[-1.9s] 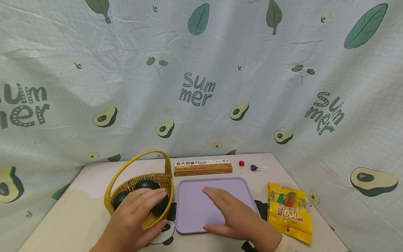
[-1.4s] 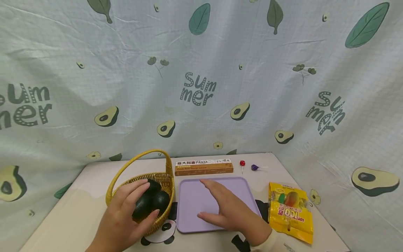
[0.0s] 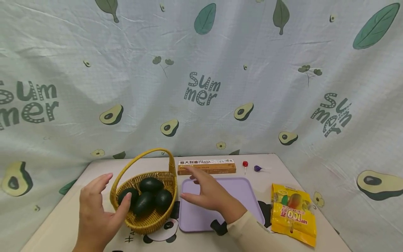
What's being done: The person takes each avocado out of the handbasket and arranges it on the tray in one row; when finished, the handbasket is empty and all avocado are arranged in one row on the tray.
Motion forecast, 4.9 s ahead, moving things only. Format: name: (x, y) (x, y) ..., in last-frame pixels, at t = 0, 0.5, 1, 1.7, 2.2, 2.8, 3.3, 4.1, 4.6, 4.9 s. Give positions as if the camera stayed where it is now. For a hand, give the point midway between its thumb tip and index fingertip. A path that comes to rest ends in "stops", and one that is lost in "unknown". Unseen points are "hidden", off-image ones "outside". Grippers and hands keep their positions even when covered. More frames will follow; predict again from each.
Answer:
dark green avocado: (164, 200) (164, 200) (164, 200) (164, 200) (164, 200) (164, 200) (164, 200) (165, 204) (164, 200) (160, 191)
left hand: (117, 183) (113, 185) (113, 186) (115, 189) (113, 192) stops
right hand: (178, 179) (170, 178) (164, 178) (157, 181) (155, 184) (151, 192) (150, 198) (152, 201) (148, 195) (148, 190)

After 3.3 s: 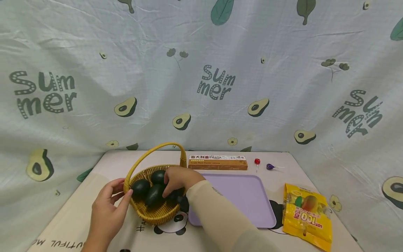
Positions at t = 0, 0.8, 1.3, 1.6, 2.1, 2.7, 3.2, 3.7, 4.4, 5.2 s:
dark green avocado: (176, 196) (176, 199) (175, 194) (171, 185) (170, 178) (171, 174) (174, 173) (180, 174) (189, 174) (200, 179)
right hand: (161, 191) (163, 194) (160, 188) (159, 183) (160, 177) (160, 171) (165, 175) (171, 176) (179, 176) (192, 181)

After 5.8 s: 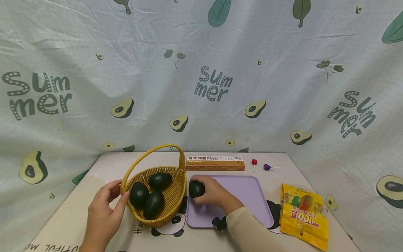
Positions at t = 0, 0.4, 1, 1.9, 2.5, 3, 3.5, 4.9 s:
dark green avocado: (196, 189) (196, 192) (195, 194) stops
right hand: (190, 190) (189, 196) (187, 192) (188, 177) (177, 171) (168, 168) (163, 167) (148, 174)

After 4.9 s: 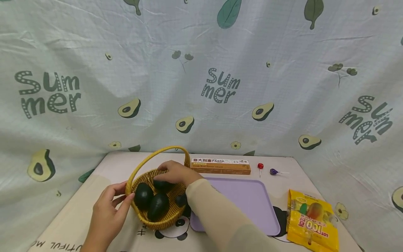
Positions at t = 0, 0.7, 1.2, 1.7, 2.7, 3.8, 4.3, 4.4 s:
dark green avocado: (164, 184) (162, 187) (164, 192) (164, 191) (164, 181) (167, 173) (170, 173) (171, 173)
right hand: (153, 174) (153, 181) (153, 187) (153, 189) (156, 180) (157, 171) (160, 170) (161, 171)

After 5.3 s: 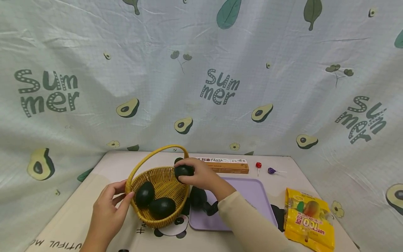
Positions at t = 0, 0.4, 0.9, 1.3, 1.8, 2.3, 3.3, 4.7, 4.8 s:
dark green avocado: (183, 171) (191, 172) (197, 173) (203, 175) (210, 182) (212, 186) (215, 194) stops
right hand: (174, 172) (181, 176) (187, 176) (194, 179) (201, 183) (205, 185) (208, 192) (208, 189) (208, 188)

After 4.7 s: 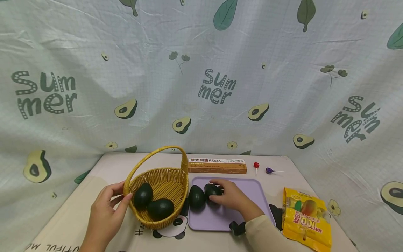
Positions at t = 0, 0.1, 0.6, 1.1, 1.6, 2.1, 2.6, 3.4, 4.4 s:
right hand: (207, 189) (207, 188) (203, 181) (197, 174) (187, 172) (180, 178) (173, 183) (164, 193) (151, 204)

